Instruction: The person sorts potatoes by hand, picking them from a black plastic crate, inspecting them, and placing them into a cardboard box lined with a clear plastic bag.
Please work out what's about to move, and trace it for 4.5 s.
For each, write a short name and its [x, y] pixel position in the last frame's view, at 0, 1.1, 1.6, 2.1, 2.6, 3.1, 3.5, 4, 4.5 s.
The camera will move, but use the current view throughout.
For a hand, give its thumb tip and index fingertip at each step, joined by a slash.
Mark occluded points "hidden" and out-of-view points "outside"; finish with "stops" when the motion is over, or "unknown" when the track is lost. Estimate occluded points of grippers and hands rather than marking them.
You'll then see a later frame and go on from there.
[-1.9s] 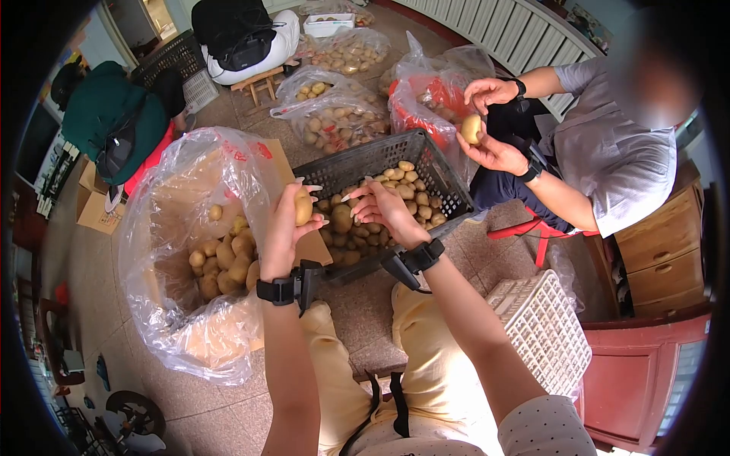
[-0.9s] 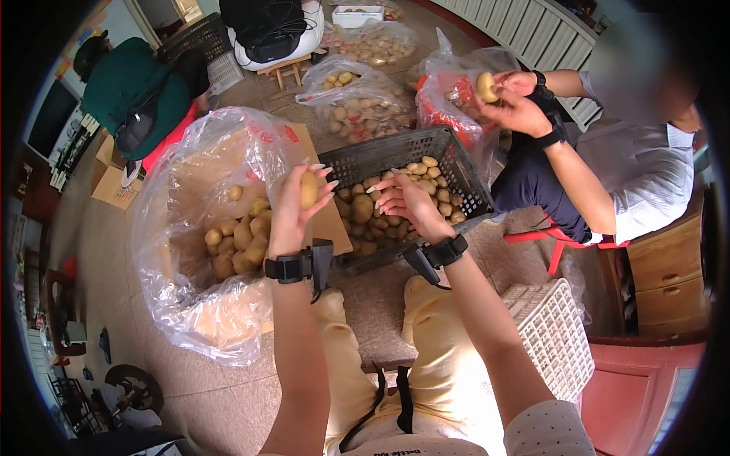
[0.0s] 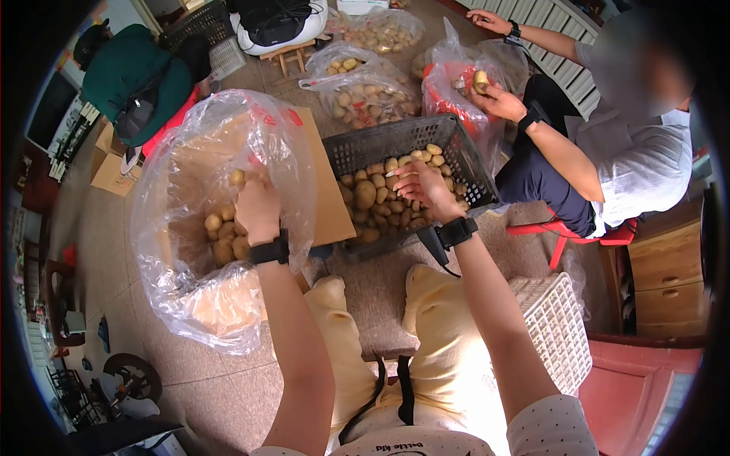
oval yellow potato: hidden hidden hidden hidden hidden hidden [407, 164] [383, 158] [381, 180]
left hand: [268, 185]/[262, 180] [388, 167]/[385, 161] [382, 152]/[377, 143] [377, 146]/[373, 138] [378, 145]/[374, 139] [377, 148]/[373, 140] [371, 147]/[367, 139] [353, 145]/[350, 140] [348, 158]/[347, 154]
right hand: [417, 158]/[396, 174] [444, 207]/[453, 204] [445, 207]/[447, 202] [433, 195]/[439, 188] [431, 199]/[437, 193] [429, 204]/[436, 198] [408, 163]/[408, 163] [381, 144]/[373, 148] [379, 159]/[366, 167]

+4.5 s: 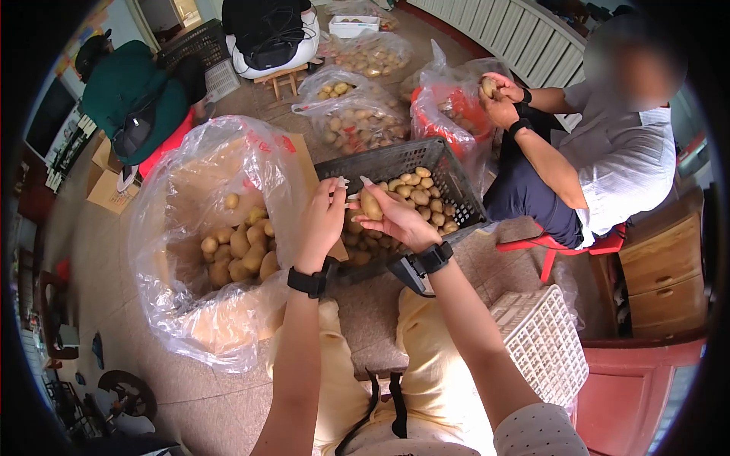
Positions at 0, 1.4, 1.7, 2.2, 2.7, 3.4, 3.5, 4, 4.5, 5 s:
oval yellow potato: [371, 205] [371, 208] [372, 210] [368, 205] [369, 196] [342, 177] [334, 177] [326, 185] [332, 192] [344, 202]
left hand: [340, 185]/[338, 181] [348, 187]/[343, 191] [349, 187]/[346, 192] [353, 188]/[350, 193] [371, 193]/[366, 203] [358, 179]/[350, 173] [351, 178]/[345, 173] [336, 171]/[336, 176] [343, 176]/[342, 183] [339, 178]/[348, 192]
right hand: [369, 185]/[357, 193] [370, 190]/[358, 197] [369, 193]/[358, 198] [370, 188]/[354, 193] [379, 181]/[353, 196] [381, 177]/[350, 208] stops

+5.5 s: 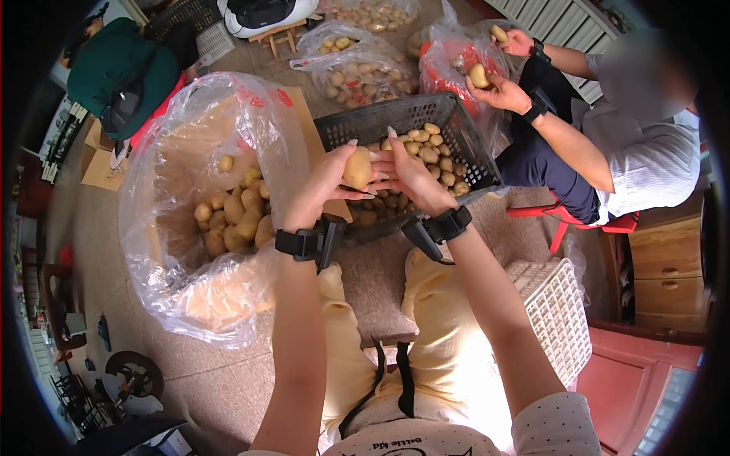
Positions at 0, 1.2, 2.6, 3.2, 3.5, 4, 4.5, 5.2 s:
oval yellow potato: [357, 168] [362, 173] hidden [242, 151] stops
large tan potato: hidden hidden hidden hidden hidden hidden [370, 135] [381, 185]
left hand: [357, 142]/[367, 160] [387, 166]/[368, 169] [285, 148]/[282, 142] [369, 131]/[363, 124] [359, 123]/[353, 118] [355, 122]/[350, 117] [340, 126]/[334, 121] [352, 159]/[363, 150]
right hand: [392, 133]/[365, 158] [395, 134]/[366, 158] [443, 149]/[440, 164] [433, 184]/[446, 178] [428, 181]/[436, 176] [430, 177]/[433, 175] [379, 128]/[373, 130] [377, 166]/[363, 173]

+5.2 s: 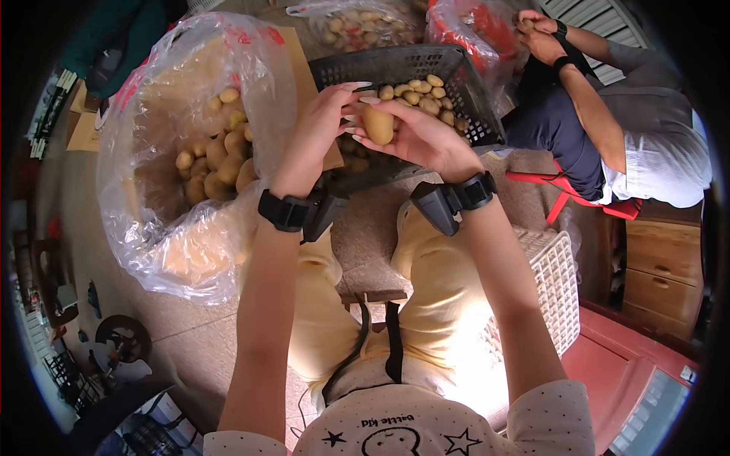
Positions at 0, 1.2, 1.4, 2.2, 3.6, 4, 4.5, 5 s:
large tan potato: [379, 123] [376, 113] [375, 111] [366, 112] [345, 111] stops
left hand: [348, 91]/[360, 84] [330, 81]/[349, 81] [333, 83]/[353, 83] [364, 82]/[382, 102] [346, 84]/[357, 95] [345, 83]/[354, 89] [330, 86]/[354, 88] [341, 86]/[359, 86]
right hand: [376, 102]/[359, 109] [379, 95]/[360, 106] [379, 93]/[359, 106] [379, 89]/[360, 126] [407, 78]/[386, 111] [410, 79]/[388, 111] stops

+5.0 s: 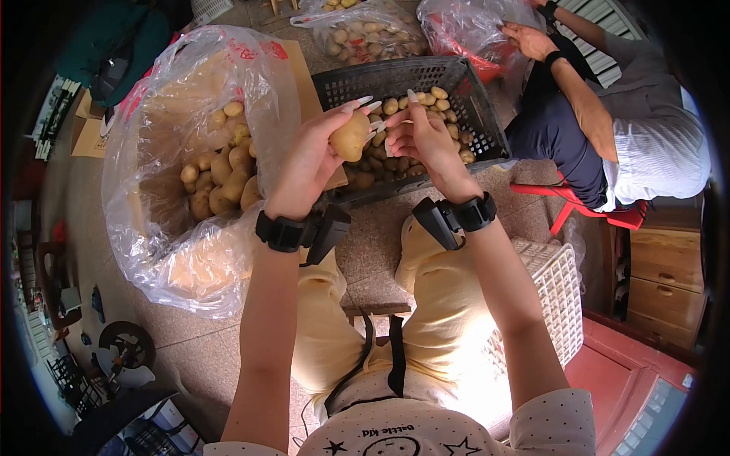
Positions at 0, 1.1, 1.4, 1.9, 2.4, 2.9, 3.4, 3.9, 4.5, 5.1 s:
large brown potato: hidden hidden hidden hidden hidden [421, 115] [392, 97] [394, 119] [390, 130] [386, 128]
left hand: [344, 108]/[362, 106] [256, 133]/[251, 119] [375, 123]/[372, 111] [379, 103]/[371, 101] [358, 97]/[352, 92] [353, 85]/[351, 81] [350, 87]/[342, 80] [341, 92]/[341, 90] [347, 97]/[349, 96] [340, 100]/[339, 96]
right hand: [416, 96]/[388, 127] [440, 89]/[412, 113] [444, 106]/[434, 121] [434, 132]/[442, 130] [419, 130]/[430, 130] [417, 110]/[422, 105] [397, 76]/[388, 82] [385, 99]/[379, 104] [382, 113]/[374, 112] [382, 105]/[371, 114]

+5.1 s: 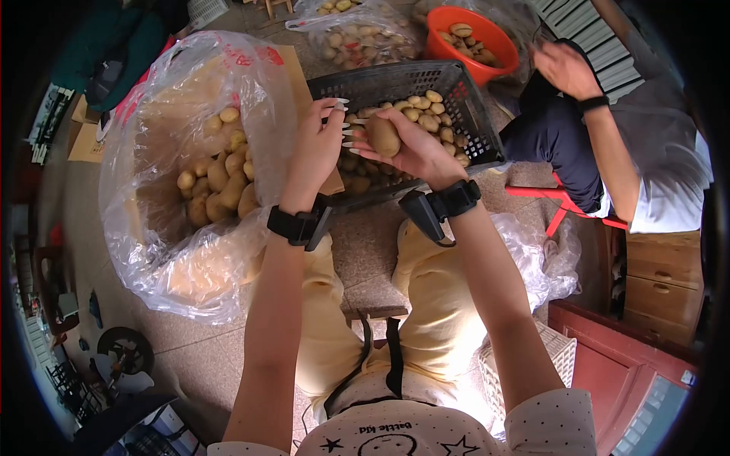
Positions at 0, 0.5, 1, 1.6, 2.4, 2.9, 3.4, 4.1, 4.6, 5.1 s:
large brown potato: [383, 136] [382, 138] [385, 137] [386, 139] [360, 124] [354, 124] [357, 123] [352, 117] [344, 120] [330, 118]
left hand: [337, 108]/[336, 103] [348, 112]/[344, 111] [355, 110]/[352, 115] [382, 128]/[378, 126] [369, 110]/[358, 119] [368, 113]/[358, 122] [358, 101]/[363, 122] [345, 98]/[349, 114] [342, 101]/[360, 111] [351, 106]/[342, 111]
right hand: [379, 112]/[367, 121] [382, 111]/[365, 122] [390, 106]/[369, 118] [396, 98]/[369, 112] [382, 103]/[367, 113] [362, 155]/[356, 120] [368, 131]/[354, 102] [374, 119]/[356, 102] [377, 121]/[363, 105] [386, 112]/[377, 109]

